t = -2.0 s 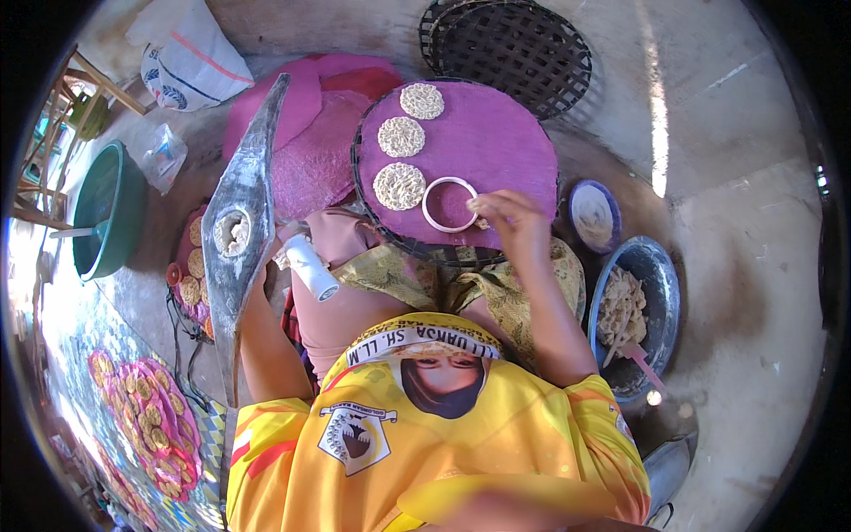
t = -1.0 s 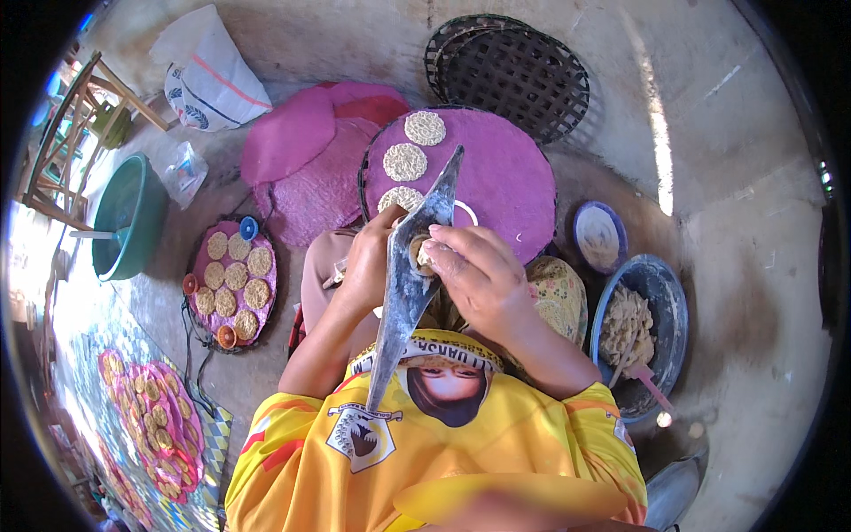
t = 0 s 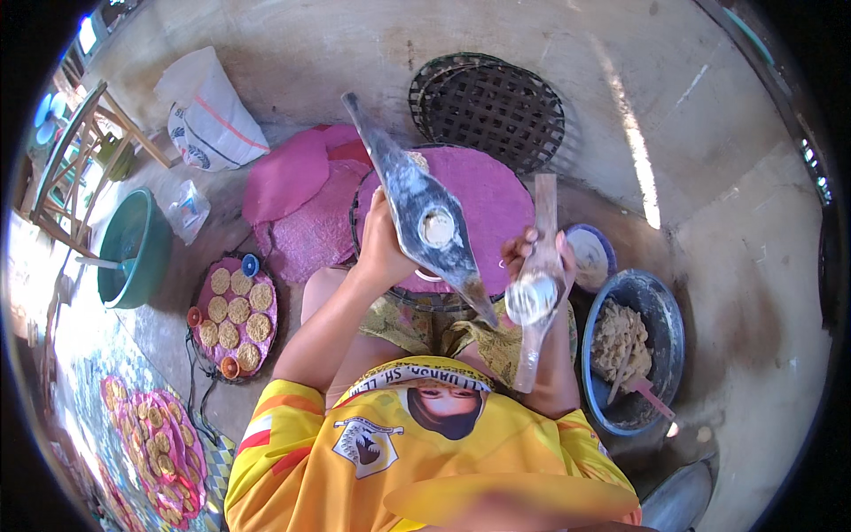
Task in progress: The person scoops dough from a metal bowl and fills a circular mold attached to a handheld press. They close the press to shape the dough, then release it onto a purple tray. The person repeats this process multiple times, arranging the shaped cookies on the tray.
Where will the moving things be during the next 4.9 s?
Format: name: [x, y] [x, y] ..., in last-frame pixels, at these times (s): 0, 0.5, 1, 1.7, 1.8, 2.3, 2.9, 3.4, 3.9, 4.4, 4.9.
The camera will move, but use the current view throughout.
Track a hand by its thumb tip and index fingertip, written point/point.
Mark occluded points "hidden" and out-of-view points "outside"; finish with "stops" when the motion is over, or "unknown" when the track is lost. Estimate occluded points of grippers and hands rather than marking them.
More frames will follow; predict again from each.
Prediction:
dark press handle with red barrel: [431, 223] [461, 240] [455, 252] [523, 234] [501, 245] [476, 258] [470, 262] [456, 245] [482, 256] [469, 257] [486, 228]
wooden press handle with white plunger: [536, 293] [525, 293] [495, 312] [566, 272] [551, 270] [523, 239] [509, 236] [495, 220] [513, 235] [501, 239] [509, 218]
left hand: [449, 236]/[440, 202] [438, 262]/[445, 236] [436, 268]/[448, 245] [462, 285]/[567, 335] [468, 286]/[561, 335] [467, 279]/[536, 298] [456, 280]/[524, 302] [447, 268]/[505, 294] [473, 277]/[519, 309] [461, 278]/[502, 311] [480, 256]/[522, 296]
right hand: [557, 239]/[528, 223] [539, 261]/[567, 222] [507, 277]/[553, 183] [618, 132]/[560, 81] [586, 138]/[532, 102] [509, 166]/[489, 166] [486, 159]/[481, 174] [465, 127]/[467, 159] [487, 146]/[503, 170] [466, 148]/[486, 171] [512, 102]/[513, 120]

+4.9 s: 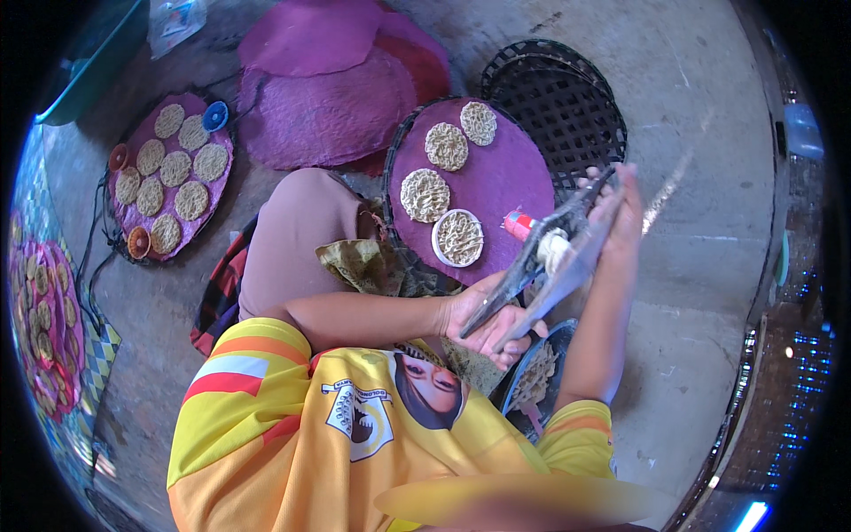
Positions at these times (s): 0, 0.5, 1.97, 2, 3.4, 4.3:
dark press handle with red barrel: [535, 247] [602, 292] [516, 225] [512, 223] [503, 204] [482, 187]
wooden press handle with white plunger: [572, 263] [630, 346] [552, 240] [550, 235] [526, 207] [512, 154]
left hand: [518, 271]/[546, 337] [565, 294]/[589, 388] [517, 240]/[563, 289] [518, 238]/[562, 285] [513, 232]/[521, 258] [502, 211]/[489, 228]
right hand: [634, 168]/[604, 166] [457, 263]/[506, 219] [578, 153]/[549, 144] [570, 147]/[546, 142] [510, 119]/[517, 124] [498, 180]/[489, 170]

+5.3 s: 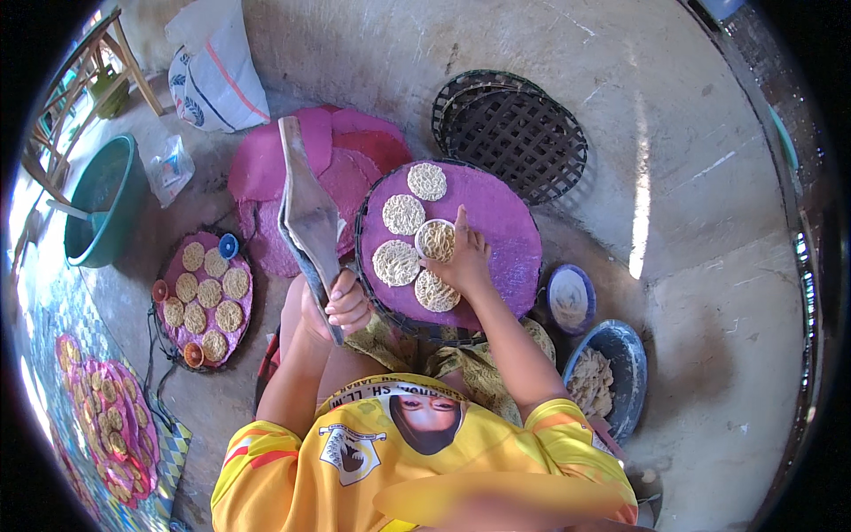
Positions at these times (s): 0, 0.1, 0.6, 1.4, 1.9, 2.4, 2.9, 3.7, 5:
dark press handle with red barrel: [293, 242] [297, 242] [324, 248] [512, 340] [567, 352] [554, 367] [519, 313] [481, 268] [530, 243]
wooden press handle with white plunger: [310, 217] [316, 219] [358, 229] [531, 357] [576, 370] [565, 384] [531, 337] [565, 257] [589, 388]
white ring mold: [436, 242] [439, 240] [492, 275] [427, 290] stops
left hand: [326, 267]/[328, 297] [328, 270]/[332, 301] [354, 280]/[355, 316] [477, 356]/[485, 375] [406, 314]/[372, 300] [389, 217]/[362, 202] [500, 326]/[519, 305] [494, 236]/[493, 202] [553, 262]/[558, 248]
right hand: [425, 264]/[466, 207] [423, 261]/[467, 205] [468, 292]/[515, 234] [607, 313]/[579, 289] [652, 348]/[633, 324] [642, 359]/[618, 338] [586, 272]/[572, 258] [529, 337]/[533, 299] [555, 351]/[532, 348]

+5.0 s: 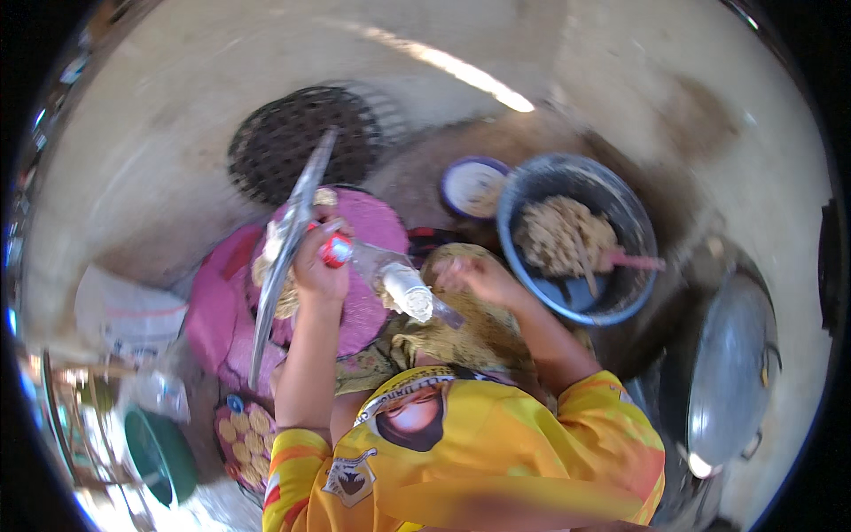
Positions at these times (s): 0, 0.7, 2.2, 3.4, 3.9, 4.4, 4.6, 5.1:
dark press handle with red barrel: [293, 239] [370, 242] [373, 257] [255, 263] [279, 252] [302, 250] [261, 242] [283, 237]
wooden dough spatula: [586, 269] [594, 251] [590, 270] [327, 250] [302, 233] [320, 234] [304, 179] [343, 258]
left hand: [326, 227]/[324, 212] [418, 243]/[402, 213] [424, 258]/[410, 230] [311, 265]/[306, 219] [262, 220]/[282, 208] [268, 220]/[286, 211] [237, 219]/[252, 200] [248, 223]/[258, 208]
right hand: [457, 260]/[446, 274] [590, 257]/[593, 249] [599, 271]/[604, 270] [418, 259]/[384, 236] [385, 190]/[381, 187] [377, 220]/[371, 211] [394, 183]/[382, 169] [387, 270]/[379, 250]

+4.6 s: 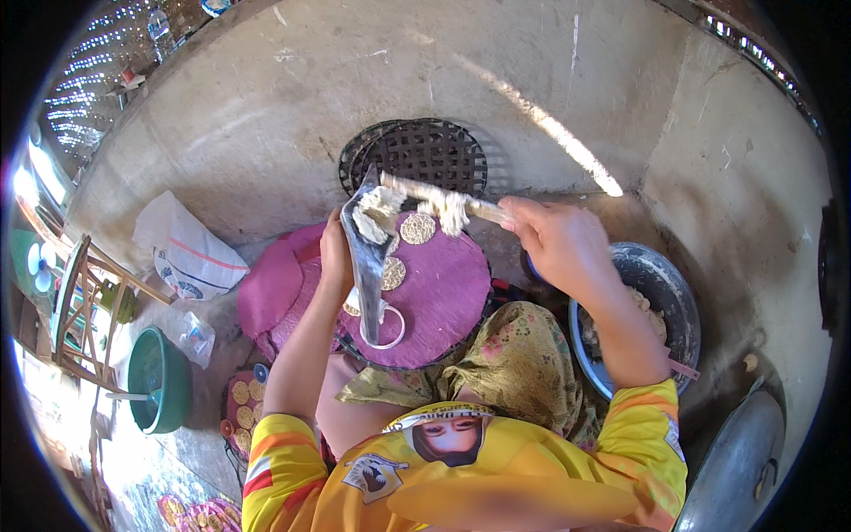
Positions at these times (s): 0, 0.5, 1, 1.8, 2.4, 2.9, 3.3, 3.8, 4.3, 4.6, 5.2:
dark press handle with red barrel: [366, 239] [386, 243] [396, 248] [368, 260] [395, 299] [386, 302] [410, 297] [408, 307] [392, 302] [416, 296] [418, 308]
wooden press handle with white plunger: [376, 322] [376, 322] [376, 322] [465, 352] [344, 326] [284, 344] [332, 313] [343, 303] [333, 302] [352, 303] [358, 314]
wooden dough spatula: [449, 201] [445, 279] [489, 286] [648, 377] [648, 377] hidden hidden hidden hidden hidden hidden
left hand: [351, 210]/[369, 200] [360, 218]/[372, 209] [396, 228]/[403, 214] [402, 273]/[410, 249] [390, 326]/[386, 305] [408, 317]/[393, 287] [421, 320]/[487, 333] [407, 315]/[432, 314] [406, 309]/[429, 314] [436, 304]/[450, 319] [431, 322]/[452, 340]
right hand: [510, 231]/[502, 216] [474, 303]/[472, 283] [525, 311]/[521, 295] [494, 299]/[460, 298] [440, 311]/[447, 260] [404, 290]/[384, 232] [396, 211]/[382, 221] [381, 238]/[395, 243] [342, 225]/[371, 250] [363, 226]/[392, 246] [372, 238]/[390, 252]

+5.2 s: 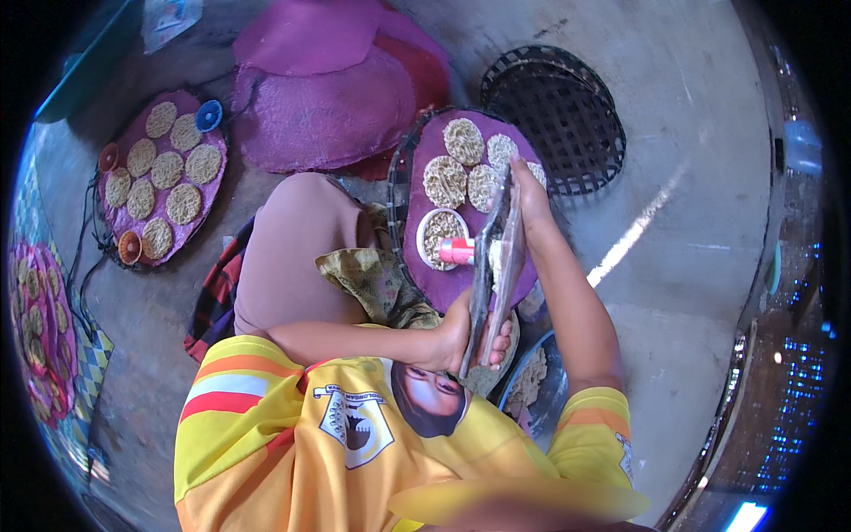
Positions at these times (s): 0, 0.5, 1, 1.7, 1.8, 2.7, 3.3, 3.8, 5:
dark press handle with red barrel: [484, 255] [531, 257] [564, 297] [562, 309] [562, 309] [561, 325] [550, 321] [546, 346] [538, 286]
wooden press handle with white plunger: [508, 259] [563, 264] [587, 324] [580, 338] [580, 337] [577, 352] [564, 344] [550, 363] [573, 291]
white ring mold: [443, 239] [443, 239] [442, 238] [442, 237] [442, 237] [456, 236] [484, 243] stops
left hand: [484, 281]/[502, 327] [523, 302]/[514, 346] [538, 340]/[510, 391] [532, 340]/[503, 396] [532, 342]/[501, 397] [531, 337]/[497, 395] [523, 324]/[496, 384] [513, 328]/[515, 310] [536, 320]/[532, 306]
right hand: [514, 151]/[497, 168] [608, 204]/[570, 179] [435, 280]/[472, 221] [427, 260]/[464, 213] [427, 262]/[466, 215] [434, 262]/[498, 211] [528, 260]/[549, 228] [625, 341]/[616, 319] [545, 332]/[549, 309]

